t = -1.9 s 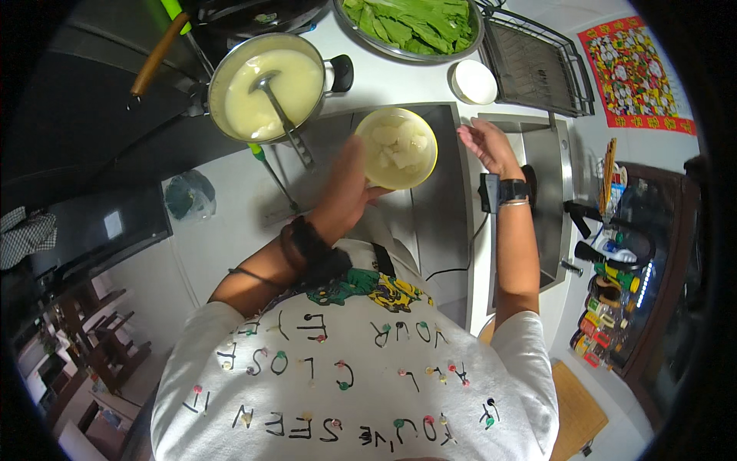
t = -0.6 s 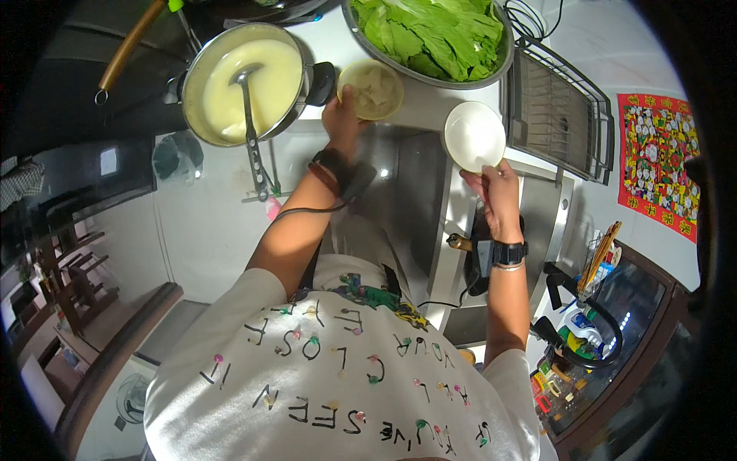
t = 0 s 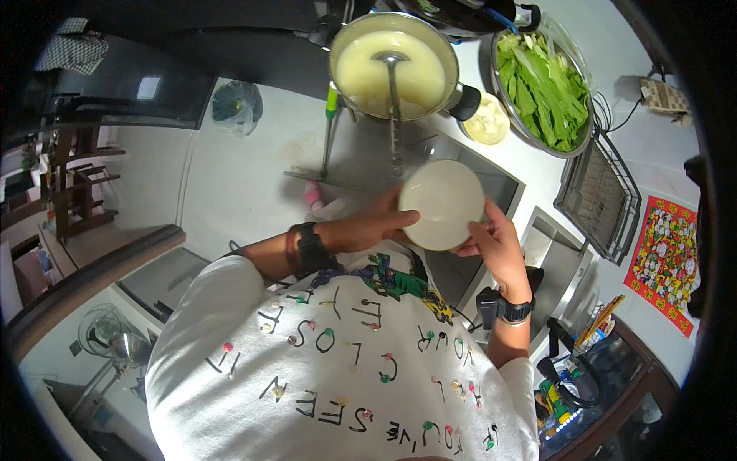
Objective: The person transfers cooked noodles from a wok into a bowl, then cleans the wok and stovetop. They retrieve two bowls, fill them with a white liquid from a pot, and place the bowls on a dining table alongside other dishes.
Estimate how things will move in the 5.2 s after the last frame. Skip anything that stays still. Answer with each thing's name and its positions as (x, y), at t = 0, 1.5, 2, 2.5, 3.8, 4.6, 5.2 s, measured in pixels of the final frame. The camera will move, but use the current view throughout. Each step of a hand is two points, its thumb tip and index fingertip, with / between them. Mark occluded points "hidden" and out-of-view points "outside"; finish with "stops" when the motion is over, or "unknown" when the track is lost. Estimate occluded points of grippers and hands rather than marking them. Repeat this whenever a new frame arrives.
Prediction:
white bowl with floral pattern: (441, 205) (300, 71) (339, 40) (409, 65) (310, 99) (329, 74) (385, 63)
metal ladle: (394, 106) (398, 108) (426, 104) (439, 110) (399, 94) (439, 92) (430, 108)
left hand: (412, 204)/(426, 189) (283, 77)/(283, 68) (365, 70)/(316, 29) (401, 64)/(395, 56) (293, 123)/(297, 95) (314, 84)/(317, 70) (366, 64)/(376, 59)
right hand: (472, 223)/(466, 197) (442, 146)/(434, 138) (475, 157)/(466, 147) (470, 176)/(474, 152) (431, 114)/(426, 111) (500, 153)/(490, 140) (486, 191)/(484, 170)

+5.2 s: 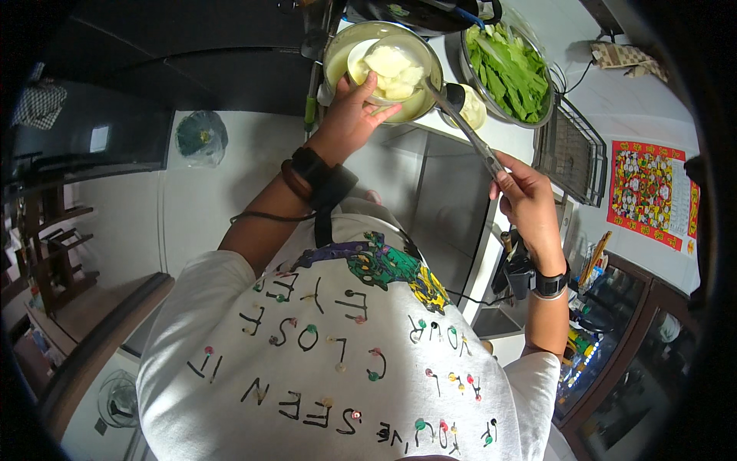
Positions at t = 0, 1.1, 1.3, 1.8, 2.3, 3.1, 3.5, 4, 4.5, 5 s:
small yellow bowl: (465, 107) (465, 107) (465, 107) (465, 107) (465, 107) (465, 107) (465, 107) (465, 107) (468, 110) (474, 140)
white bowl with floral pattern: (385, 71) (350, 102) (344, 107) (347, 98) (369, 85) (355, 91) (332, 113) (329, 124) (315, 140) (297, 173)
metal ladle: (454, 114) (431, 85) (419, 89) (440, 94) (455, 102) (441, 91) (412, 96) (405, 98) stops
left hand: (370, 75)/(373, 68) (327, 110)/(333, 95) (322, 115)/(328, 100) (328, 107)/(332, 93) (361, 95)/(362, 78) (333, 98)/(342, 85) (306, 124)/(320, 109) (302, 138)/(317, 122) (290, 164)/(299, 142) (281, 208)/(284, 177)
right hand: (499, 173)/(490, 156) (452, 125)/(452, 112) (439, 117)/(436, 110) (481, 128)/(471, 118) (512, 154)/(499, 139) (466, 135)/(463, 120) (429, 133)/(425, 115) (461, 128)/(456, 128) (465, 119)/(457, 108) (472, 151)/(461, 137)

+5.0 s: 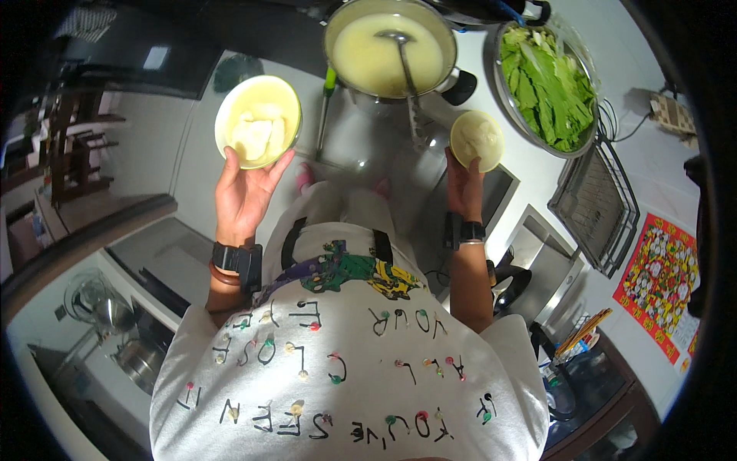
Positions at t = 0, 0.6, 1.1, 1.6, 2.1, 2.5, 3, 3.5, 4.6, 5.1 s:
small yellow bowl: (477, 142) (346, 175) (159, 166) (95, 155) (73, 135) (69, 116) (58, 103) (58, 96) (58, 95) (64, 88)
white bowl with floral pattern: (258, 121) (153, 216) (111, 244) (72, 214) (59, 180) (59, 151) (52, 140) (58, 133) stops
left hand: (226, 149)/(250, 124) (151, 232)/(165, 207) (120, 256)/(129, 240) (81, 226)/(91, 215) (65, 189)/(73, 181) (64, 161)/(70, 154) (55, 147)/(61, 143) (61, 138)/(66, 135) (67, 140)/(71, 146) (61, 144)/(65, 146)
right hand: (479, 158)/(475, 141) (383, 186)/(383, 172) (198, 153)/(207, 149) (118, 139)/(125, 138) (90, 121)/(97, 122) (84, 104)/(90, 105) (72, 90)/(77, 91) (70, 84)/(74, 85) (64, 87)/(68, 89) (70, 81)/(74, 82)

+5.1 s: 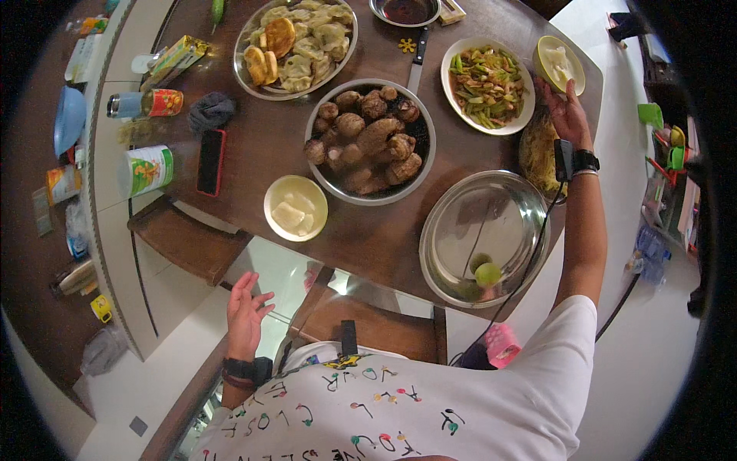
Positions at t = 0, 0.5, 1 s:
small yellow bowl: (560, 67) (557, 62) (557, 81)
left hand: (246, 289)/(251, 274) (246, 297)/(252, 284) (256, 339)/(262, 327)
right hand: (568, 80)/(550, 75) (564, 71)/(544, 71) (486, 272)/(496, 272)

